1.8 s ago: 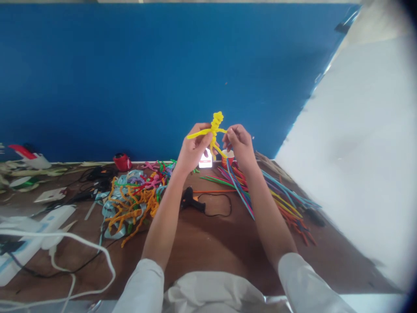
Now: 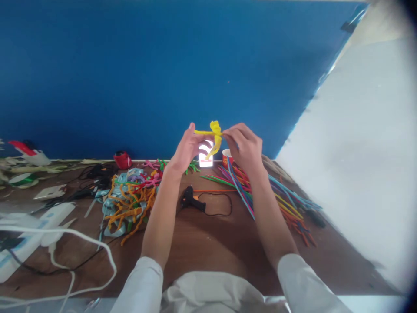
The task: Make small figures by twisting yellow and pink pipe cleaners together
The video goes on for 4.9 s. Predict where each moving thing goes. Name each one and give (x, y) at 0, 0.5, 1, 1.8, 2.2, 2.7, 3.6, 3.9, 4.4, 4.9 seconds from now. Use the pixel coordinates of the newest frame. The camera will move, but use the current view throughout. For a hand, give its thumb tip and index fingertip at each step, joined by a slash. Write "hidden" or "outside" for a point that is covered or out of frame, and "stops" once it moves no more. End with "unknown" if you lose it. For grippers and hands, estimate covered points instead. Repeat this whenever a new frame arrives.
yellow pipe cleaner figure: (216, 135) (216, 134) (217, 136) (208, 141) (211, 140) (216, 138) (213, 132) (210, 135) (224, 139) (229, 138)
left hand: (193, 121)/(213, 142) (219, 136)/(217, 138) (219, 140)/(217, 141) (209, 138)/(208, 143) (213, 138)/(211, 147) (220, 138)/(218, 146) (215, 135)/(213, 136) (211, 131)/(210, 139) (218, 143)/(218, 147) (220, 141)/(223, 141)
right hand: (227, 137)/(221, 137) (225, 136)/(221, 141) (219, 141)/(222, 145) (221, 144)/(207, 143) (217, 145)/(211, 144) (220, 140)/(220, 143) (220, 134)/(222, 143) (225, 129)/(222, 139) (218, 136)/(221, 138) (227, 127)/(225, 136)

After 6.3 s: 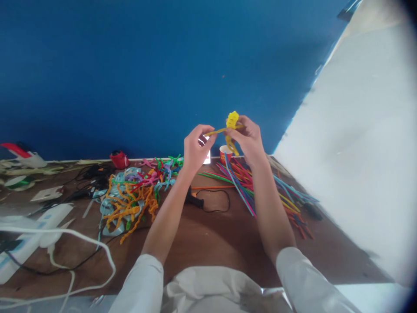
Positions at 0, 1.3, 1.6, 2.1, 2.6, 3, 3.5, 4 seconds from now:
yellow pipe cleaner figure: (231, 129) (226, 142) (230, 135) (225, 137) (229, 142) (226, 140) (225, 137) (234, 132)
left hand: (217, 135)/(214, 133) (216, 141)/(209, 147) (216, 134)/(214, 144) (218, 141)/(217, 142) (221, 150)/(220, 153) (216, 145)/(214, 153) (214, 138)/(211, 146) (222, 141)/(220, 141)
right hand: (225, 131)/(227, 126) (221, 139)/(217, 144) (220, 136)/(219, 137) (219, 143)/(219, 142) (223, 145)/(227, 149) (220, 146)/(222, 146) (221, 136)/(218, 139) (226, 133)/(230, 138)

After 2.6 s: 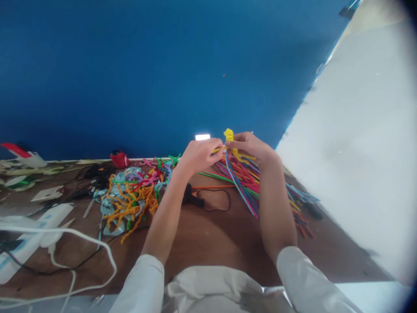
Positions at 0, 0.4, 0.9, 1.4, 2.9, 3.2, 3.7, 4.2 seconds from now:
yellow pipe cleaner figure: (230, 142) (227, 140) (225, 136) (235, 132) (232, 136) (227, 137) (223, 135) (230, 130)
left hand: (222, 150)/(220, 152) (217, 144)/(214, 153) (215, 138)/(212, 145) (223, 140)/(220, 141) (214, 139)/(217, 136) (209, 136)/(214, 136) (212, 136)/(211, 144) (215, 132)/(216, 134)
right hand: (224, 145)/(227, 149) (221, 146)/(223, 146) (222, 136)/(219, 138) (227, 133)/(230, 137) (222, 135)/(223, 140) (218, 136)/(216, 141) (216, 140)/(217, 145) (219, 133)/(219, 137)

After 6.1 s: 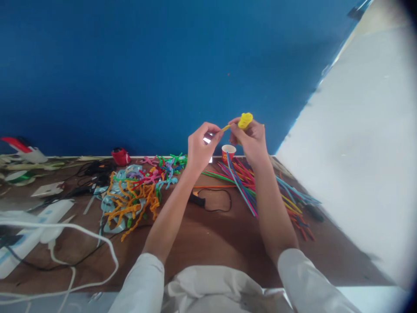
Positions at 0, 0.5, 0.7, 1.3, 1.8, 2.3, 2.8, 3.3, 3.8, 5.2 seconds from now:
yellow pipe cleaner figure: (244, 124) (245, 127) (243, 128) (235, 137) (233, 139) (236, 132) (230, 130) (230, 133) (231, 130) (240, 137)
left hand: (224, 132)/(220, 133) (228, 136)/(227, 138) (225, 131)/(223, 132) (220, 135)/(221, 139) (219, 138)/(214, 142) (218, 135)/(213, 144) (206, 119)/(202, 139) (212, 120)/(207, 143) (211, 124)/(212, 140) (217, 137)/(223, 139)
right hand: (231, 124)/(230, 126) (232, 125)/(233, 129) (228, 128)/(229, 134) (225, 137)/(228, 143) (226, 143)/(220, 148) (221, 131)/(224, 134) (216, 131)/(217, 130) (223, 135)/(218, 132) (218, 132)/(222, 137) (235, 138)/(224, 141)

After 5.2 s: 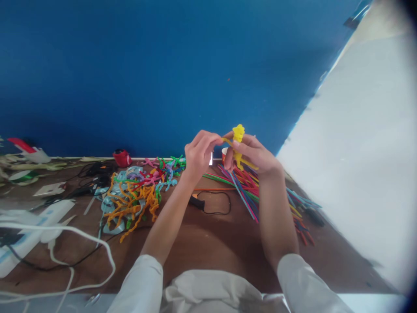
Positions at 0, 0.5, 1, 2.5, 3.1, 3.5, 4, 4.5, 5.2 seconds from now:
yellow pipe cleaner figure: (238, 141) (239, 134) (243, 130) (238, 138) (224, 143) (228, 138) (234, 135) (241, 134) (241, 137)
left hand: (216, 140)/(221, 142) (218, 138)/(219, 141) (226, 133)/(220, 147) (218, 139)/(215, 145) (214, 134)/(208, 142) (213, 130)/(213, 138) (214, 139)/(217, 137) (223, 141)/(222, 144) (228, 141)/(224, 146)
right hand: (232, 142)/(222, 145) (227, 134)/(225, 138) (227, 132)/(227, 138) (224, 136)/(227, 143) (223, 138)/(217, 138) (220, 137)/(215, 132) (218, 133)/(216, 134) (225, 133)/(226, 137) (226, 142)/(223, 141)

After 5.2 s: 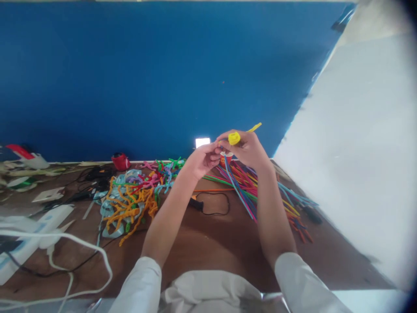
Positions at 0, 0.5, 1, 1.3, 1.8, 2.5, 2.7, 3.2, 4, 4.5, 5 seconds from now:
yellow pipe cleaner figure: (235, 138) (242, 134) (244, 133) (240, 137) (240, 137) (225, 141) (231, 138) (228, 137) (226, 141) (234, 136) (233, 139)
left hand: (222, 142)/(219, 147) (219, 137)/(217, 140) (220, 141)/(219, 139) (216, 141)/(216, 140) (218, 145)/(221, 144) (218, 145)/(216, 150) (217, 136)/(215, 148) (214, 139)/(214, 150) (211, 136)/(208, 145) (217, 138)/(216, 141) (220, 144)/(220, 141)
right hand: (220, 143)/(218, 143) (223, 139)/(227, 141) (228, 131)/(230, 136) (225, 136)/(228, 140) (226, 135)/(229, 139) (228, 140)/(221, 140) (225, 138)/(220, 139) (217, 140)/(220, 143) (214, 145)/(221, 153) (218, 141)/(222, 142) (220, 137)/(220, 141)

